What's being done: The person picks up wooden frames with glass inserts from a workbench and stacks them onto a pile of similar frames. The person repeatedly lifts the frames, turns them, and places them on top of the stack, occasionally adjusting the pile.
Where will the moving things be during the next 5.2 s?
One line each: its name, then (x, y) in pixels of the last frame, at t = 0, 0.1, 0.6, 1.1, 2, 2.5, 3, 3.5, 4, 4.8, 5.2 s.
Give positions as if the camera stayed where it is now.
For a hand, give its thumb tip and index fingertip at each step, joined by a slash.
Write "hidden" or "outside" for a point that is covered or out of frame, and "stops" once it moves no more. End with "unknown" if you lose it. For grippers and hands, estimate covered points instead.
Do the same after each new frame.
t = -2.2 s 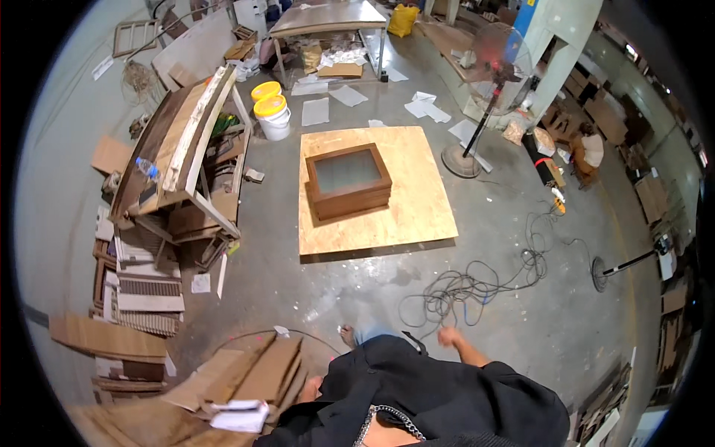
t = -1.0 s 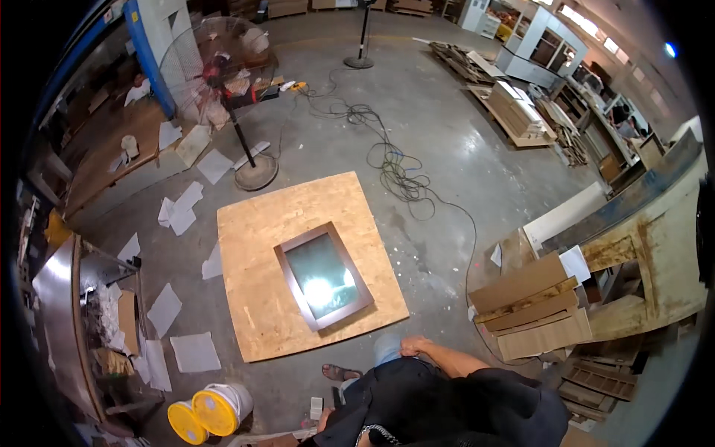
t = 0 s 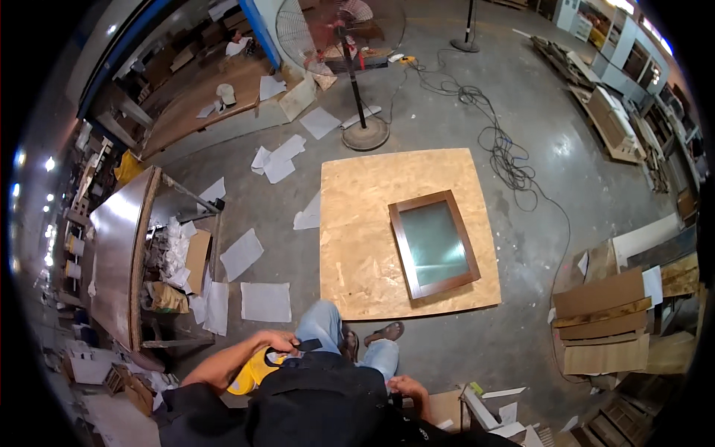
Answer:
left hand: (299, 356)/(291, 354) (293, 342)/(281, 344) (359, 232)/(349, 233) (403, 204)/(406, 202) (393, 206)/(401, 200) (397, 215)/(405, 204) (396, 214)/(402, 202) (400, 216)/(403, 208) (398, 216)/(402, 209) (399, 215)/(396, 206) (399, 215)/(395, 206)
right hand: (390, 382)/(389, 385) (391, 371)/(388, 374) (434, 309)/(438, 315) (433, 305)/(443, 303) (423, 309)/(433, 309) (423, 312)/(430, 311) (422, 307)/(431, 307) (441, 323)/(444, 322) (432, 314)/(435, 312) (432, 312)/(433, 311) (432, 312)/(428, 311)

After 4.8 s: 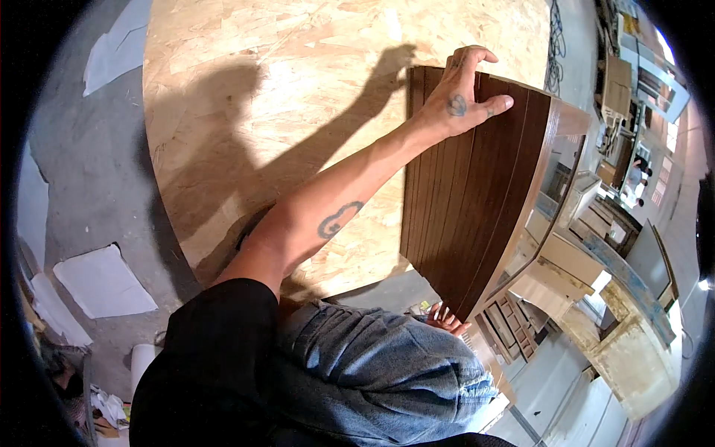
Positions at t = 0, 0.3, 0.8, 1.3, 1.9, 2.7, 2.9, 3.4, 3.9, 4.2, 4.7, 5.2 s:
bundle of wooden frames with glass inserts: (538, 201) (538, 201) (538, 201) (538, 201) (533, 206) (520, 219) (513, 223) (499, 231) (535, 283) (542, 289) (545, 290) (524, 289)
left hand: (510, 111)/(494, 60) (511, 110)/(495, 61) (511, 110)/(496, 61) (512, 111)/(505, 78) (470, 102)/(502, 85) (412, 154)/(410, 141) (508, 181)/(472, 170) (501, 166)/(438, 143) (573, 157)/(525, 123) (591, 192)/(552, 181) (577, 161)/(544, 177) (568, 154)/(539, 168)
right hand: (472, 325)/(464, 310) (472, 326)/(459, 314) (472, 325)/(455, 320) (471, 327)/(457, 316) (479, 324)/(477, 297) (483, 310)/(468, 294) (506, 293)/(485, 277) (501, 280)/(479, 264) (506, 310)/(492, 307) (500, 309)/(484, 313) (502, 309)/(491, 310) (479, 295)/(458, 304)

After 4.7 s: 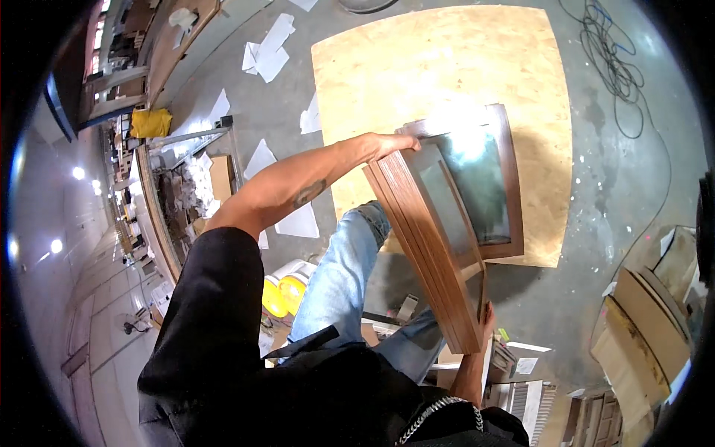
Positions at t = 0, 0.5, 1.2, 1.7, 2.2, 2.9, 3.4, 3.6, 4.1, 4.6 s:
bundle of wooden frames with glass inserts: (438, 235) (437, 237) (443, 214) (437, 211) (423, 410) (520, 443) hidden hidden hidden hidden
left hand: (419, 143)/(412, 158) (444, 141)/(431, 156) (455, 115)/(438, 131) (449, 116)/(435, 135) (336, 315)/(359, 294) (463, 417)/(486, 359) unknown
right hand: (493, 306)/(481, 299) (488, 291)/(474, 295) (489, 279)/(475, 283) (494, 283)/(477, 288) (577, 407)/(554, 389) (620, 444)/(612, 421) unknown

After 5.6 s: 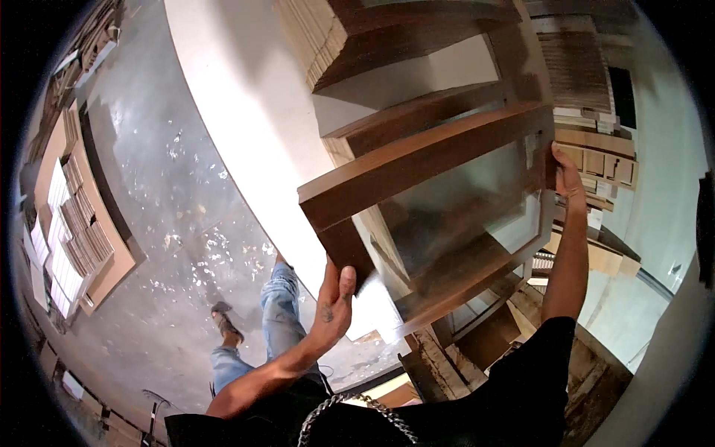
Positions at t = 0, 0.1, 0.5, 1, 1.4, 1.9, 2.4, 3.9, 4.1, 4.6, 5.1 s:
bundle of wooden frames with glass inserts: (449, 218) (452, 205) (453, 183) (456, 187) (466, 168) (463, 181) (469, 204) (467, 200) (461, 207) (462, 201) (456, 198)
left hand: (348, 273)/(345, 250) (365, 255)/(357, 232) (386, 219)/(363, 220) (403, 210)/(381, 220) (392, 180)/(346, 133) (395, 175)/(363, 150) (501, 123)/(480, 124) (465, 80)/(456, 96) (471, 77)/(467, 92) (469, 79)/(468, 91) (458, 81)/(459, 91)
right hand: (562, 155)/(552, 148) (555, 139)/(545, 136) (537, 128)/(532, 131) (545, 131)/(535, 133) (477, 278)/(476, 272) (451, 290)/(438, 278) (507, 245)/(496, 237) (490, 266)/(488, 264) (496, 263)/(493, 264) (486, 264)/(486, 267) (484, 274)/(487, 269)

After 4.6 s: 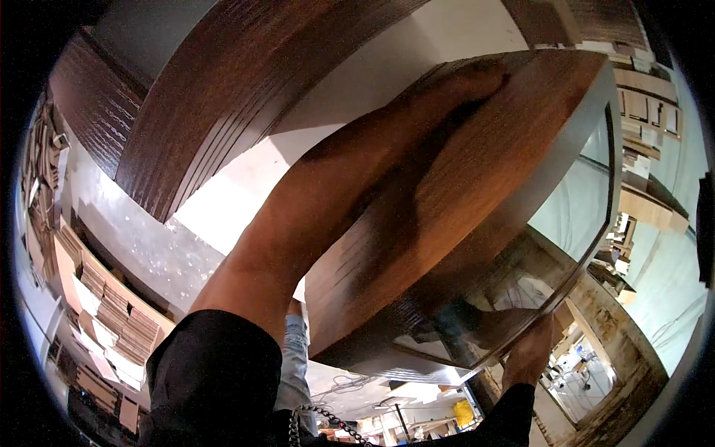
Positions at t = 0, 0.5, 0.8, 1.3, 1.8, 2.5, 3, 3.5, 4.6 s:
bundle of wooden frames with glass inserts: (508, 240) (500, 236) (512, 247) (517, 246) (512, 260) (462, 282) (494, 294) (494, 294) hidden
left hand: (496, 54)/(495, 66) (480, 63)/(482, 70) (362, 177)/(379, 151) (363, 181)/(375, 160) (348, 254)/(380, 204) (326, 300)/(354, 249) (283, 205)/(286, 175) (231, 290)/(226, 279) (489, 378)/(484, 377)
right hand: (535, 318)/(537, 308) (532, 328)/(537, 311) (467, 328)/(478, 312) (447, 302)/(465, 292) (459, 321)/(474, 307) (460, 363)/(485, 345) (447, 343)/(468, 335) (179, 378)/(179, 377) (389, 401)/(387, 399)

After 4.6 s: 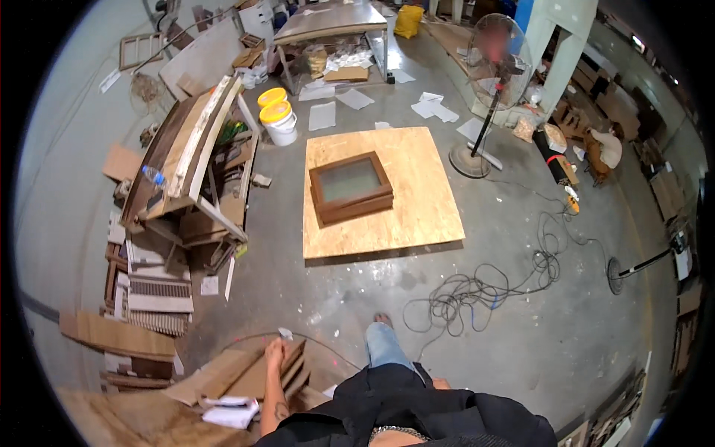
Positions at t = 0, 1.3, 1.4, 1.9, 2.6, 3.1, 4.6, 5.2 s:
left hand: (273, 340)/(280, 344) (285, 129)/(281, 137) (299, 122)/(300, 128) (353, 141)/(355, 149) (357, 163)/(365, 166) (343, 168)/(352, 169) (363, 162)/(373, 159) (370, 159)/(374, 161)
right hand: (421, 387)/(423, 383) (312, 236)/(311, 241) (310, 222)/(308, 228) (357, 215)/(358, 230) (369, 218)/(366, 227) (334, 224)/(331, 228) (370, 212)/(365, 215) (391, 203)/(382, 212)

